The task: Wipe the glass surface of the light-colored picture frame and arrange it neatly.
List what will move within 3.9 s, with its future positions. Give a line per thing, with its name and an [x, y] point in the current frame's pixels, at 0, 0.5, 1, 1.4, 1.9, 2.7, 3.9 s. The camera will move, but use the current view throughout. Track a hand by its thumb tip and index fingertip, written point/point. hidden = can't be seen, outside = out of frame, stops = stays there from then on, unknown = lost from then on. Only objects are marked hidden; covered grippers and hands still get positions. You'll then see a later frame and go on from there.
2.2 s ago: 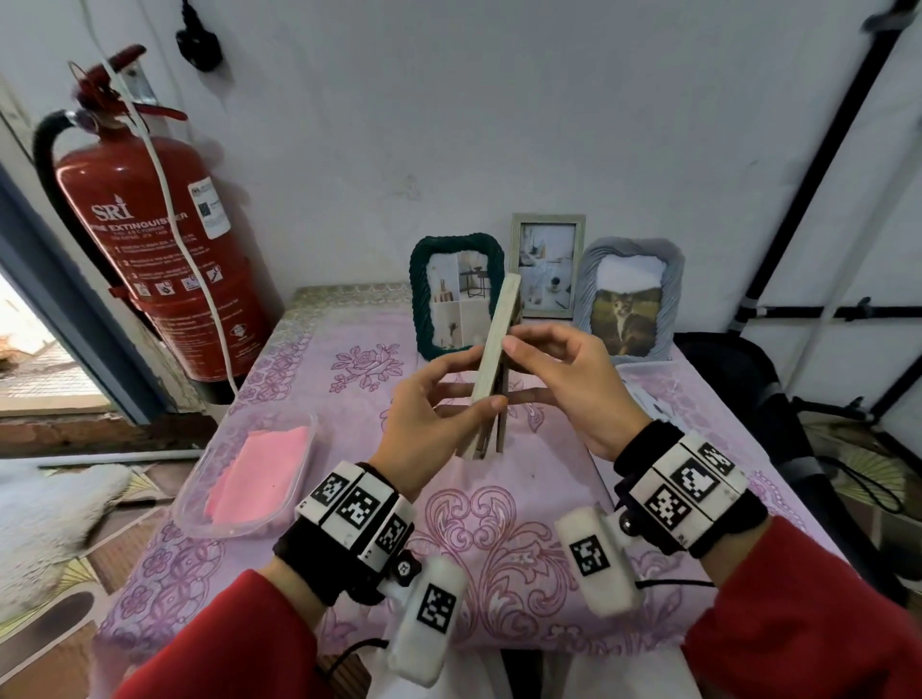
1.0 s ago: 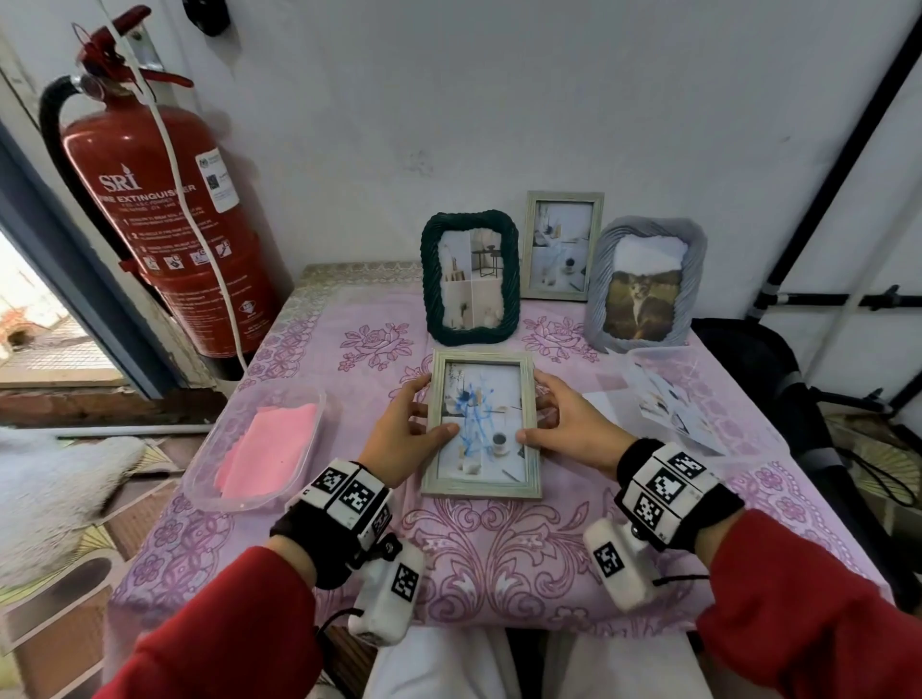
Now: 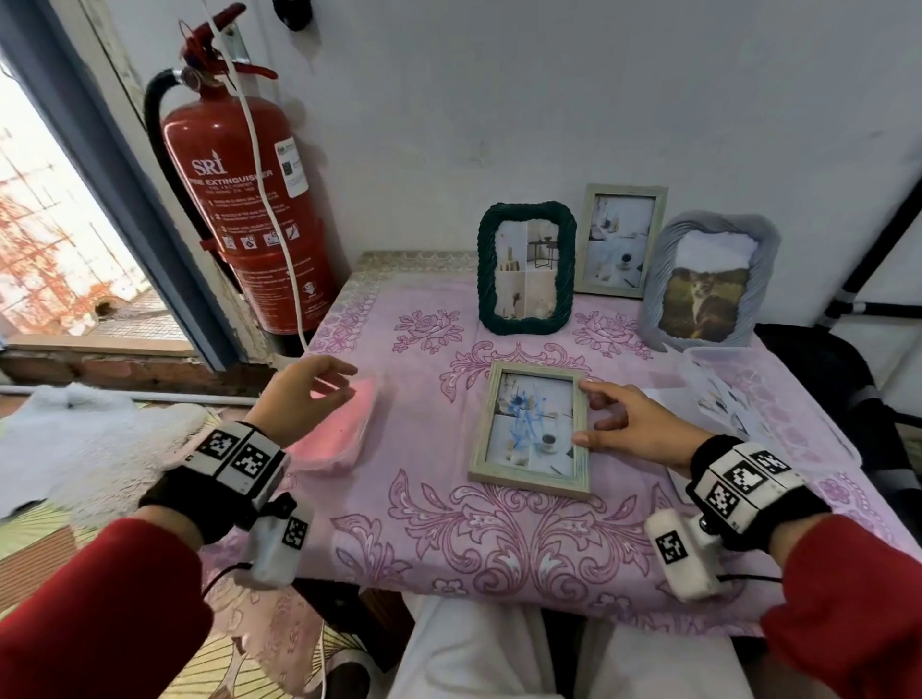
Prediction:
pink cloth: [336, 428] [341, 418] [458, 343] [551, 422] [538, 419] [540, 430] [518, 412]
left hand: [353, 393]/[356, 373] [346, 421]/[350, 398] [463, 345]/[468, 320] [556, 411]/[544, 413] [506, 458]/[500, 373] [500, 469]/[501, 377] [505, 470]/[498, 389]
right hand: [573, 438]/[576, 382] [577, 437]/[578, 382] [576, 438]/[577, 383] [575, 438]/[578, 384] [541, 394]/[553, 362] [537, 433]/[540, 431] [512, 421]/[513, 423]

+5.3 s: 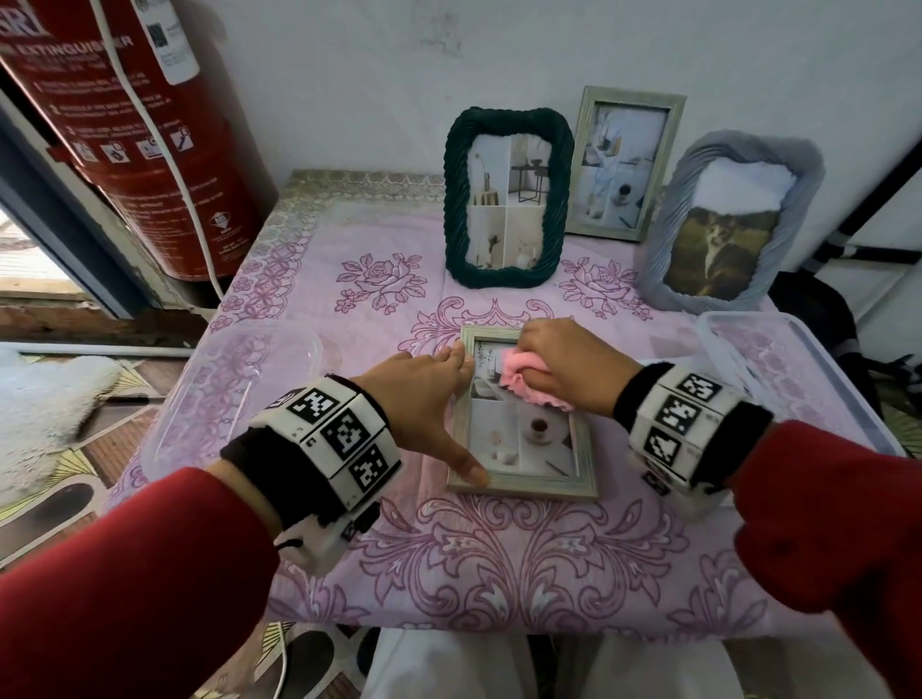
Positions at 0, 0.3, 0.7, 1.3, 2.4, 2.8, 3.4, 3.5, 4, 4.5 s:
pink cloth: [527, 379] [515, 444] [541, 393] [534, 446] [554, 470] [536, 417] [558, 444] [566, 443] [575, 435] [575, 446]
left hand: [483, 480]/[472, 361] [488, 484]/[461, 384] [486, 481]/[470, 385] [481, 483]/[473, 370] [480, 477]/[471, 369] [481, 474]/[465, 373] [490, 456]/[489, 373] [491, 413]/[490, 358] [543, 388]/[505, 347] [539, 392]/[529, 341]
right hand: [519, 371]/[518, 369] [512, 436]/[509, 437] [531, 386]/[532, 389] [536, 463]/[515, 462] [546, 451]/[531, 458] [501, 398]/[498, 381] [536, 384]/[514, 369] [550, 372]/[525, 364] [567, 382]/[556, 360] [566, 390]/[559, 357]

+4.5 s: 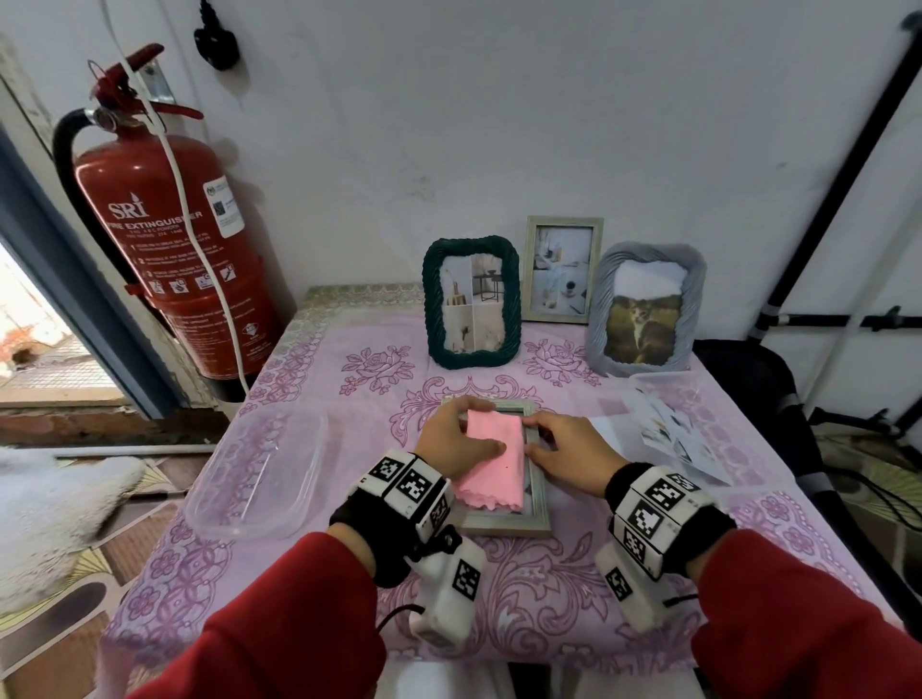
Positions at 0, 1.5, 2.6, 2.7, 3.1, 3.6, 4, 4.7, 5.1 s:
light wooden picture frame: [496, 466] [496, 466] [496, 466] [496, 466] [490, 464] [504, 455] [490, 430] [395, 321] [337, 241]
pink cloth: [493, 460] [279, 474] [272, 464] stops
left hand: [499, 444]/[491, 405] [281, 470]/[289, 427] [371, 410]/[371, 381] [395, 411]/[393, 382] [463, 455]/[437, 422] [473, 456]/[454, 427] [463, 435]/[450, 387] [321, 232]/[349, 245] [272, 160]/[299, 165]
right hand: [525, 443]/[520, 418] [519, 454]/[522, 419] [519, 453]/[523, 420] [519, 453]/[522, 420] [521, 454]/[523, 421] [532, 447]/[538, 394] [526, 422]/[543, 351] [438, 262]/[451, 196] [366, 172]/[368, 150]

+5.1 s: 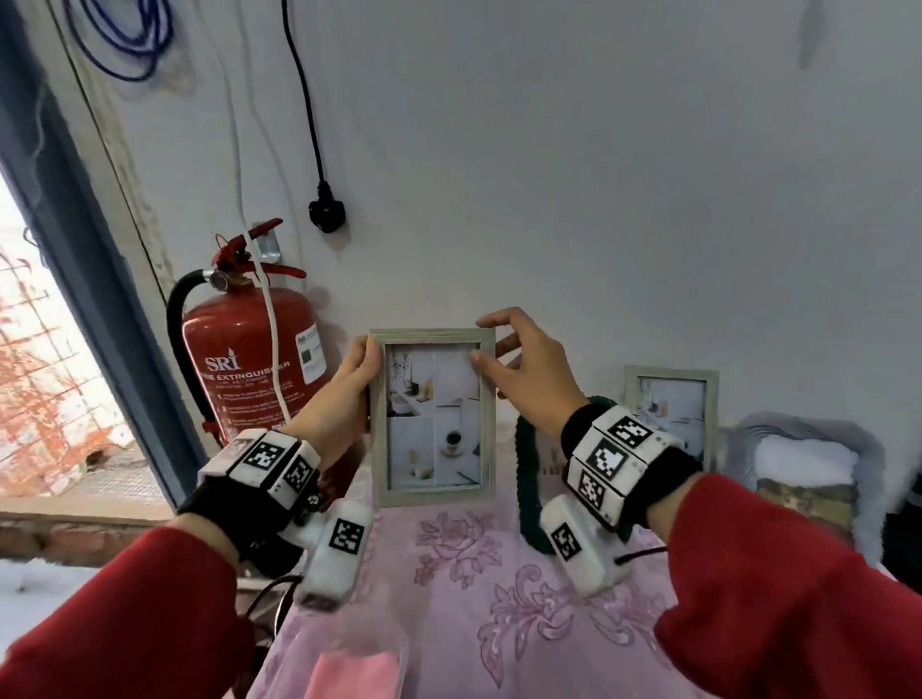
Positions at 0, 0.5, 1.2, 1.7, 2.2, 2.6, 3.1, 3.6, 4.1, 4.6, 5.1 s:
light wooden picture frame: [434, 417] [430, 407] [427, 444] [428, 443] [452, 464] stops
light wooden picture frame: [671, 418] [671, 418] [671, 418] [671, 418] [671, 418] [671, 418] [671, 418] [671, 418] [672, 419] [712, 339] [769, 347]
left hand: [377, 336]/[401, 336] [394, 355]/[407, 359] [396, 390]/[411, 389] [387, 396]/[392, 399] [410, 363]/[411, 344] [538, 328]/[547, 322] [641, 345]/[634, 340] [643, 373]/[647, 356] [643, 367]/[644, 362] [688, 262]/[690, 257] [712, 234]/[718, 227]
right hand: [474, 347]/[476, 323] [460, 357]/[455, 347] [474, 385]/[458, 384] [459, 390]/[453, 370] [477, 351]/[469, 341] [654, 321]/[636, 323] [715, 335]/[707, 330] [708, 381]/[701, 369] [726, 382]/[721, 367] [790, 287]/[779, 278] [874, 286]/[875, 281]

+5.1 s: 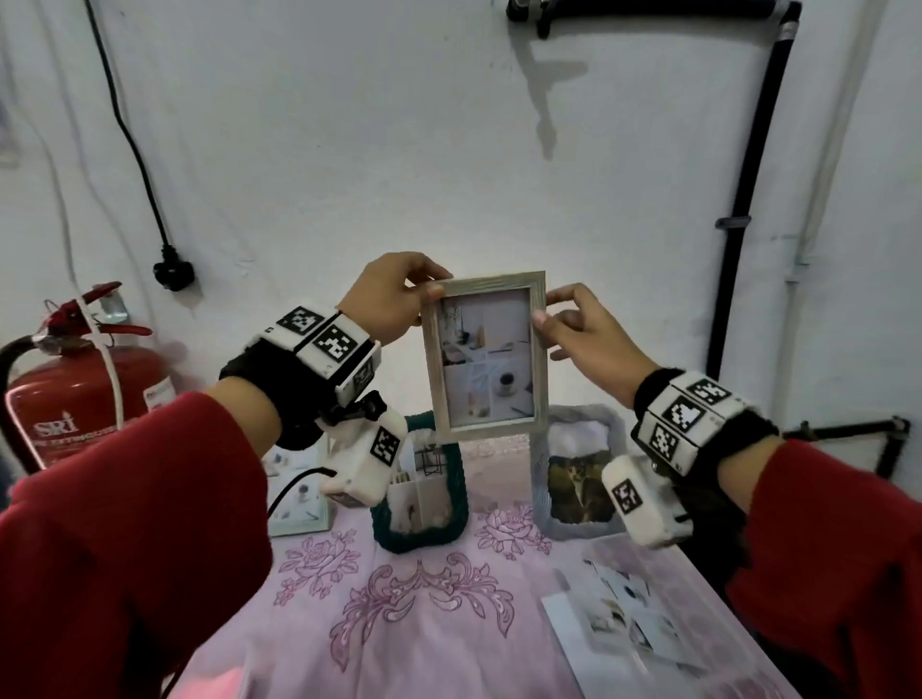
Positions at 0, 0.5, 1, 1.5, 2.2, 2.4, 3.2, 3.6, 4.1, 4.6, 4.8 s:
light wooden picture frame: [487, 356] [446, 483] [464, 558] [438, 543] [427, 610] [433, 643] [438, 676] stops
brown frame back panel with stand: hidden hidden hidden hidden [430, 607] [434, 638] [439, 672] stops
left hand: [437, 284]/[447, 278] [377, 396]/[395, 387] [455, 548]/[449, 501] [485, 576]/[450, 506] [376, 601]/[365, 562] [392, 624]/[377, 596] [398, 676]/[375, 646] [384, 661]/[371, 649] [378, 664]/[367, 653] [383, 661]/[369, 648] [387, 661]/[370, 647]
right hand: [535, 311]/[541, 307] [494, 419]/[494, 417] [495, 488]/[500, 484] [490, 505]/[464, 507] [462, 586]/[476, 544] [468, 629]/[472, 579] [470, 662]/[473, 600] [463, 651]/[470, 598] [467, 643]/[467, 611] [479, 633]/[469, 615] [472, 627]/[470, 607]

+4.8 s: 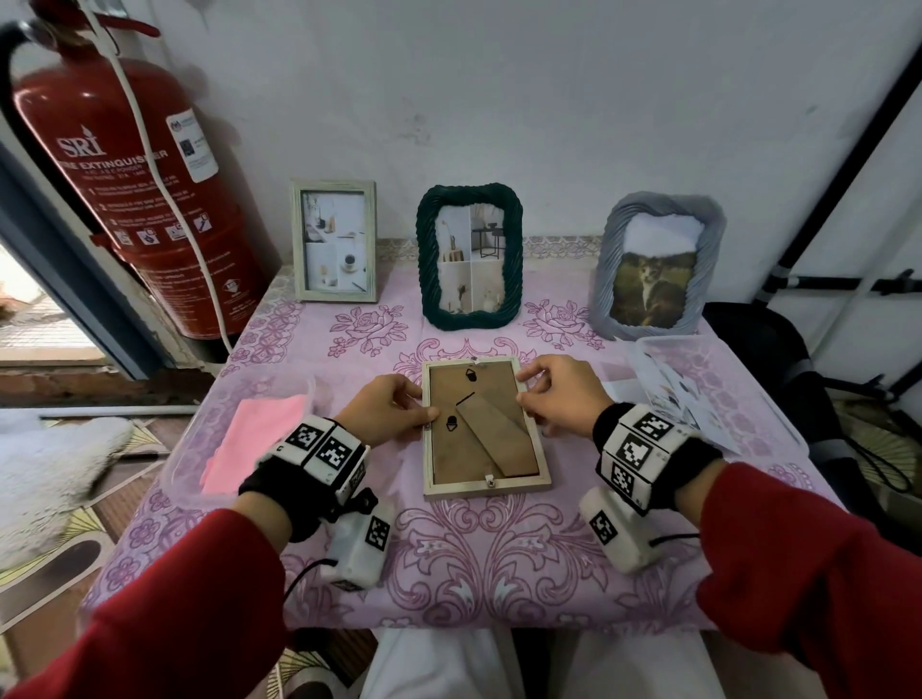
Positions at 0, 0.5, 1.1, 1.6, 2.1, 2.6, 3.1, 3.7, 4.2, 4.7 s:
brown frame back panel with stand: [483, 422] [483, 418] [484, 422] [484, 421] [484, 421] [482, 423] [483, 423] [483, 415] [520, 380] [577, 404]
left hand: [438, 409]/[421, 397] [484, 509]/[503, 470] [478, 503]/[477, 479] [477, 498]/[471, 487] [483, 497]/[477, 480] [444, 423]/[434, 392] [458, 426]/[432, 390] [450, 419]/[433, 384] [490, 388]/[472, 345] [547, 409]/[529, 366]
right hand: [519, 394]/[517, 379] [473, 364]/[483, 349] [469, 366]/[480, 360] [489, 363]/[477, 358] [489, 360]/[479, 356] [469, 417]/[489, 393] [460, 426]/[477, 384] [476, 408]/[483, 377] [637, 409]/[647, 366] [673, 429]/[676, 404]

